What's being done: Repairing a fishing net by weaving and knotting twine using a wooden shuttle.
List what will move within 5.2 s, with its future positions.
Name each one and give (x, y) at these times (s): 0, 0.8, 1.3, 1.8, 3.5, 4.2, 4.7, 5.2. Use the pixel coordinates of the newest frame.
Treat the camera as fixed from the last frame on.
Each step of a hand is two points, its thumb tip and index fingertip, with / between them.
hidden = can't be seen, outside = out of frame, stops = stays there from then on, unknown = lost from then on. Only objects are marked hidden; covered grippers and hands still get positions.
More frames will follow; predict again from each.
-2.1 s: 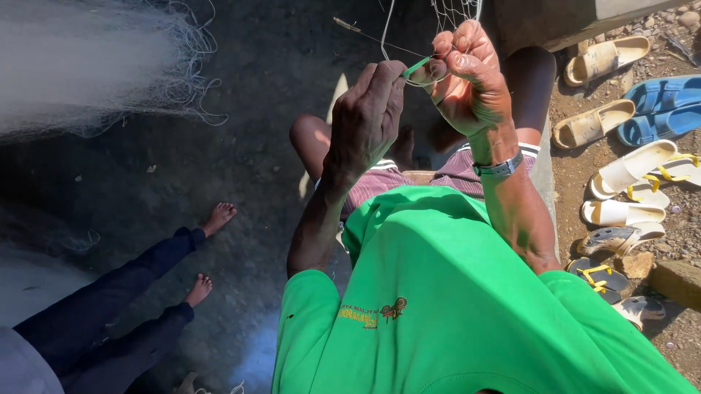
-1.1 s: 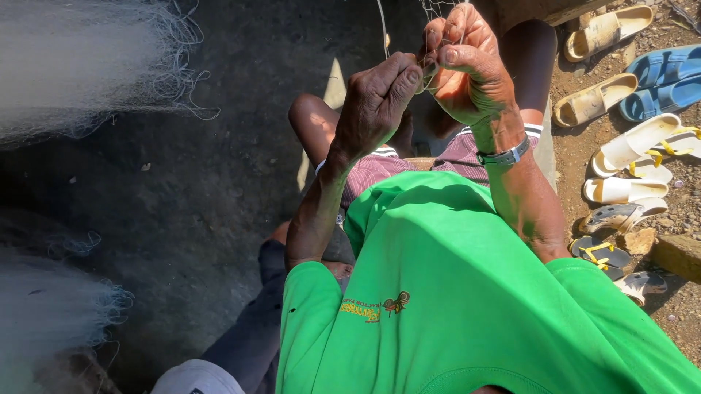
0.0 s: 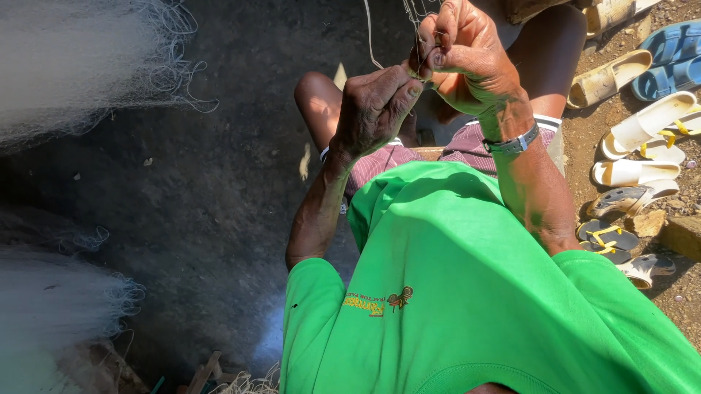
wooden netting shuttle: (416, 66) hidden hidden hidden hidden hidden (402, 6) (401, 9)
white fishing net with rope edge: (416, 11) outside outside outside outside outside outside outside
left hand: (416, 83)/(418, 84) (587, 145)/(602, 139) outside (445, 42)/(434, 12) unknown
right hand: (427, 61)/(452, 43) outside outside (446, 12)/(464, 1) (461, 9)/(495, 2) (447, 4)/outside outside/(441, 11) (417, 17)/(438, 21)

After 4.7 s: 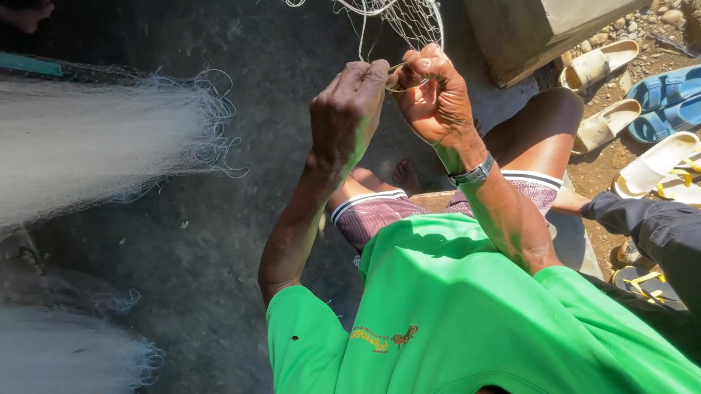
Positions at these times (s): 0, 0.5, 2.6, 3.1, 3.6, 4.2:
wooden netting shuttle: (396, 68) (396, 70) hidden hidden hidden (447, 219)
white fishing net with rope edge: (412, 20) (404, 29) (391, 41) (388, 41) (383, 42) (395, 51)
right hand: (414, 64)/(430, 72) (410, 76)/(428, 77) (397, 95)/(422, 78) (394, 97)/(417, 80) (392, 97)/(415, 81) (386, 102)/(420, 89)

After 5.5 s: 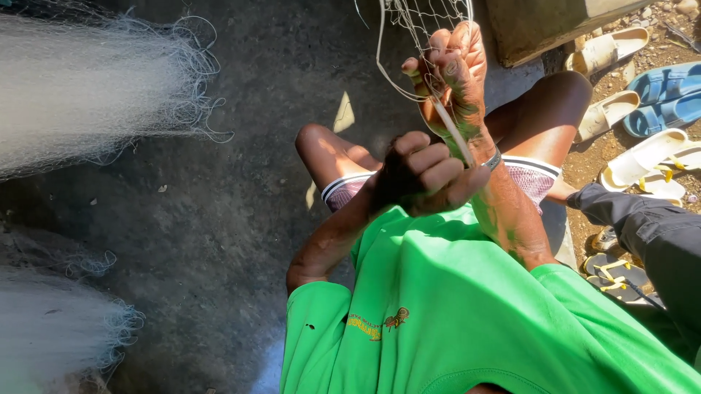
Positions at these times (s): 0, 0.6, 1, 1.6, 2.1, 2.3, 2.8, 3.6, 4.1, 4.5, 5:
wooden netting shuttle: (453, 131) (287, 263) (322, 195) (367, 107) (399, 44) (390, 39) (377, 75) (394, 60) (369, 97) (277, 257) (426, 50)
white fishing net with rope edge: (425, 20) (415, 25) outside outside outside outside outside outside outside outside outside
left hand: (465, 171)/(482, 169) (304, 260)/(305, 248) (283, 101)/(291, 86) outside (438, 40)/(468, 2) (439, 35)/(444, 37) (417, 67)/(419, 68) (436, 59)/(430, 71) (354, 81)/(386, 69) (271, 232)/(289, 216) (391, 32)/(387, 54)
right hand: (453, 60)/(457, 57) (420, 86)/(450, 64) (473, 60)/(505, 51) (527, 73)/(559, 58) (476, 92)/(498, 77) (491, 83)/(511, 70) (477, 75)/(497, 60) (498, 50)/(526, 33) (496, 47)/(523, 31) (464, 46)/(490, 32) (469, 56)/(494, 40)

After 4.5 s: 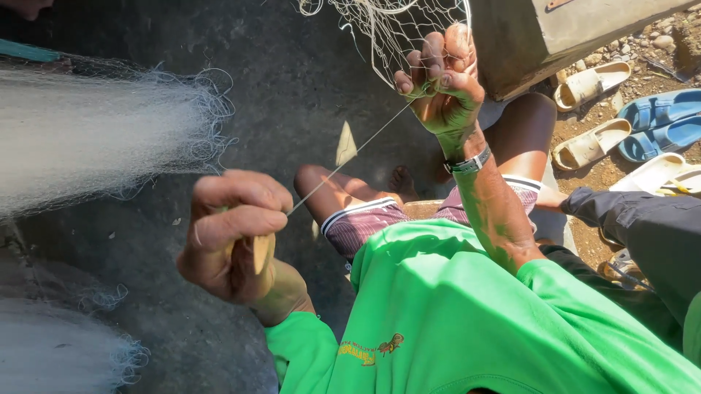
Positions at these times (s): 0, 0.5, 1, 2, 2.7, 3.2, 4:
wooden netting shuttle: (262, 250) (392, 82) (411, 90) (465, 160) (407, 132) (447, 169) (391, 187)
white fishing net with rope edge: (416, 26) (419, 34) (419, 32) (407, 40) (410, 42) (417, 52) (395, 72)
left hand: (256, 226)/(274, 217) (362, 69)/(361, 87) (382, 84)/(383, 75) (461, 165)/(465, 152) (408, 133)/(396, 119) (446, 168)/(449, 152) (386, 184)/(389, 165)
right hand: (436, 79)/(457, 67) (442, 88)/(463, 74) (442, 89)/(454, 75) (425, 96)/(448, 77) (437, 93)/(451, 81) (462, 106)/(465, 93) (410, 128)/(432, 112)

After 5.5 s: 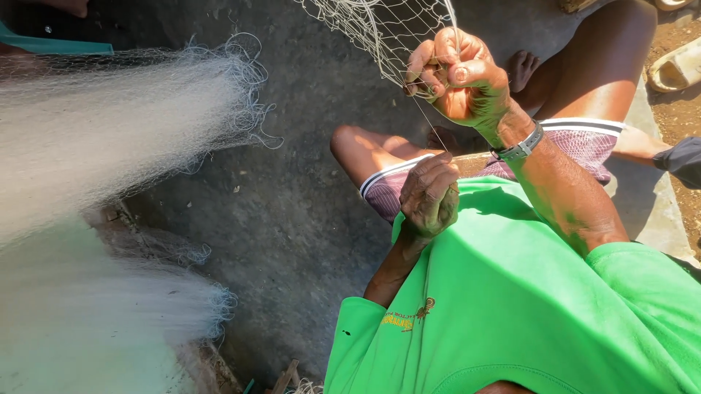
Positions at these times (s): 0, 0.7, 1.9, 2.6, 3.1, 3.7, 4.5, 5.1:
wooden netting shuttle: hidden (474, 187) (385, 44) (370, 65) (385, 53) (378, 61) (410, 153) (423, 154)
white fishing net with rope edge: (400, 26) (403, 27) outside (430, 4) outside outside (425, 23) (433, 23)
left hand: (452, 184)/(456, 174) (467, 186)/(474, 176) (420, 43)/(434, 46) (408, 50)/(414, 56) (418, 41)/(428, 51) (411, 44)/(422, 52) (441, 132)/(434, 120) (450, 128)/(450, 121)
right hand: (452, 74)/(452, 63) (444, 78)/(457, 63) (446, 64)/(483, 54) (433, 66)/(470, 53) (447, 55)/(484, 43) (445, 60)/(478, 48) (439, 84)/(478, 70) (446, 84)/(482, 76)

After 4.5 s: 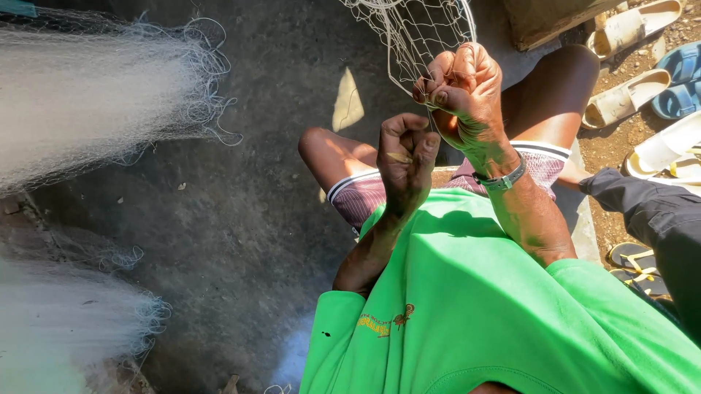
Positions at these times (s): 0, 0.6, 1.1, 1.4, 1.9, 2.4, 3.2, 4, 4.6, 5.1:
wooden netting shuttle: (399, 158) (410, 160) (349, 135) (345, 111) (368, 94) (372, 88) (360, 183) (444, 202) (596, 114) (388, 60)
white fishing net with rope edge: (425, 31) (435, 32) (424, 34) (426, 24) (427, 23) (425, 22) (451, 0) (449, 7) (462, 11) (415, 24)
left hand: (432, 139)/(423, 127) (439, 136)/(438, 130) (390, 114)/(393, 115) (386, 89)/(393, 91) (416, 80)/(419, 81) (413, 73)/(420, 75) (378, 187)/(393, 158) (448, 209)/(472, 192) (575, 133)/(593, 118) (369, 63)/(365, 50)
right hand: (432, 93)/(470, 84) (442, 92)/(473, 90) (432, 99)/(466, 96) (432, 92)/(466, 85) (425, 91)/(464, 90) (424, 87)/(462, 88) (442, 72)/(491, 67) (447, 86)/(487, 71) (453, 88)/(491, 69) (423, 79)/(451, 63)

